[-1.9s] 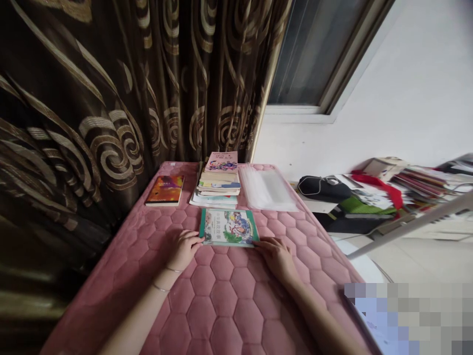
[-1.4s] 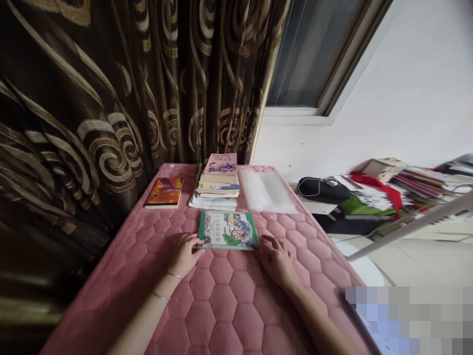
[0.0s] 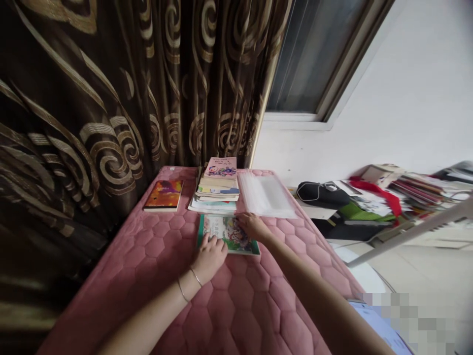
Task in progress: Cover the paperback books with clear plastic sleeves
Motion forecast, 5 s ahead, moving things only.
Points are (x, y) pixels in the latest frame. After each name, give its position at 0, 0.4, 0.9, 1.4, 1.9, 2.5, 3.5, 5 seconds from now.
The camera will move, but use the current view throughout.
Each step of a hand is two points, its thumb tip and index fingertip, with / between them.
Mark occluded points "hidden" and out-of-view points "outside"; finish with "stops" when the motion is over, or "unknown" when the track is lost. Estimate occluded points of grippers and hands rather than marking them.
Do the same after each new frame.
green illustrated paperback book: (228, 234) (225, 249) (224, 246) stops
left hand: (222, 250)/(227, 249) (203, 248)/(210, 249) (203, 234)/(207, 227) (204, 235)/(207, 231) (212, 247)/(214, 248) (218, 273)/(220, 270) (206, 273)/(209, 272) (225, 273)/(227, 273)
right hand: (239, 221)/(235, 217) (243, 240)/(244, 241) (243, 244)/(239, 244) (244, 242)/(240, 239) (246, 247)/(244, 246) (228, 273)/(226, 271) (245, 277)/(242, 271) (232, 224)/(230, 216)

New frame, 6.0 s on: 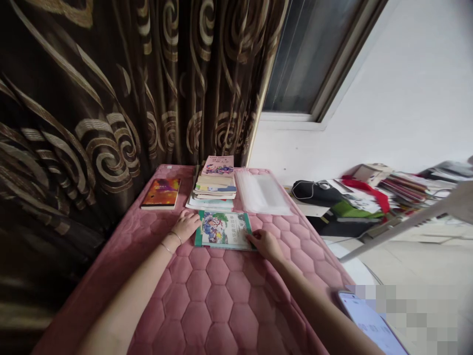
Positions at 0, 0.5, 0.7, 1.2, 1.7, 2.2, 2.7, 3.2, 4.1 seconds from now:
left hand: (198, 223)/(200, 226) (198, 229)/(203, 234) (212, 246)/(217, 247) (218, 246)/(218, 249) (199, 243)/(201, 250) (195, 243)/(200, 245) (206, 249)/(208, 246) (215, 246)/(219, 248) (211, 246)/(212, 248)
right hand: (249, 234)/(252, 239) (248, 234)/(250, 238) (249, 235)/(252, 236) (226, 246)/(225, 248) (251, 249)/(250, 250) (256, 248)/(250, 249) (245, 252)/(245, 248) (231, 247)/(229, 245) (235, 217)/(232, 213)

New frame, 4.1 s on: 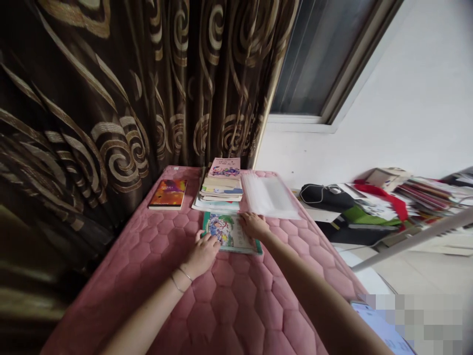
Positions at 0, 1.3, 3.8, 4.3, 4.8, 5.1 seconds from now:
green illustrated paperback book: (230, 233) (228, 245) (241, 236) (231, 247) stops
left hand: (217, 247)/(218, 249) (216, 234)/(212, 235) (212, 231)/(220, 226) (210, 235)/(208, 226) (234, 243)/(230, 228) (207, 244)/(207, 230)
right hand: (241, 219)/(238, 215) (247, 250)/(249, 254) unknown

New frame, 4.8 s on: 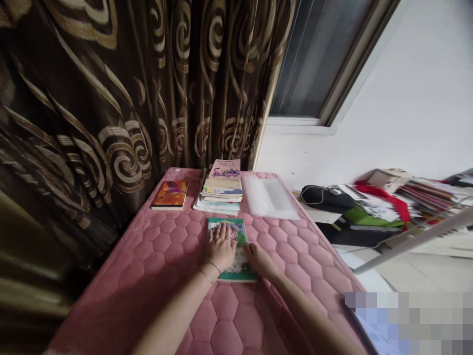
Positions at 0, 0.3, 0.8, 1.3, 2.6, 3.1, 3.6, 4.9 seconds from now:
green illustrated paperback book: (230, 248) (229, 248) (228, 246) (214, 250) (171, 193) stops
left hand: (234, 242)/(231, 228) (208, 243)/(208, 229) (206, 239)/(205, 234) (196, 263)/(195, 252) (157, 201)/(159, 197) (159, 211)/(158, 198) stops

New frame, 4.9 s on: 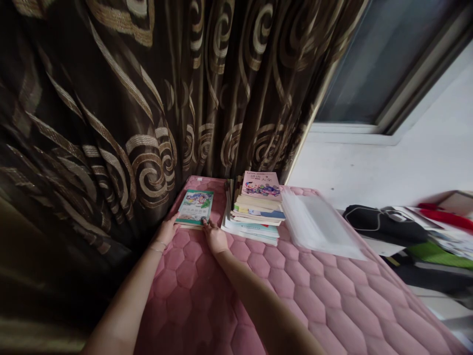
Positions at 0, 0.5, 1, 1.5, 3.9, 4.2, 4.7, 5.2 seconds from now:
clear plastic book sleeve: hidden hidden hidden (331, 220) (266, 310) (283, 310) (286, 323) (290, 325)
left hand: (178, 224)/(179, 213) (178, 225)/(179, 213) (213, 271)/(218, 260) (256, 289)/(262, 281) (244, 277)/(236, 276) (237, 274)/(226, 280) (269, 303)/(265, 286) outside/(324, 346)
right hand: (205, 229)/(203, 220) (205, 228)/(202, 219) (280, 293)/(267, 276) (335, 249)/(325, 239) (285, 284)/(276, 267) (321, 286)/(317, 272) (328, 294)/(320, 281) (331, 298)/(319, 294)

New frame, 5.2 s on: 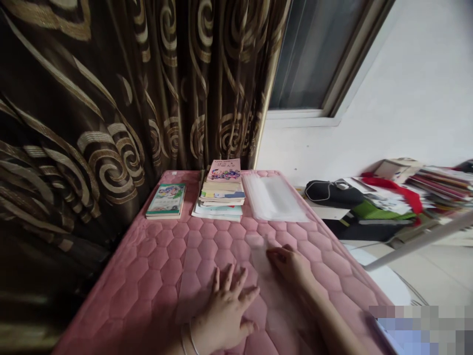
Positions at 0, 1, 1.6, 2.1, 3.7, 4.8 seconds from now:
clear plastic book sleeve: (238, 279) (231, 278) (231, 278) (231, 278) (224, 266) (225, 266)
pink cartoon paperback book: (225, 171) (228, 174) (248, 220) (265, 275) (253, 263) (253, 263)
left hand: (252, 332)/(262, 288) (255, 330)/(259, 288) (238, 302)/(244, 283) (247, 312)/(238, 269) (230, 308)/(235, 266) (230, 306)/(233, 264)
right hand: (275, 255)/(269, 255) (238, 180)/(240, 181) (272, 239)/(269, 245) (282, 296)/(290, 310) (269, 255)/(268, 262) (273, 263)/(270, 263)

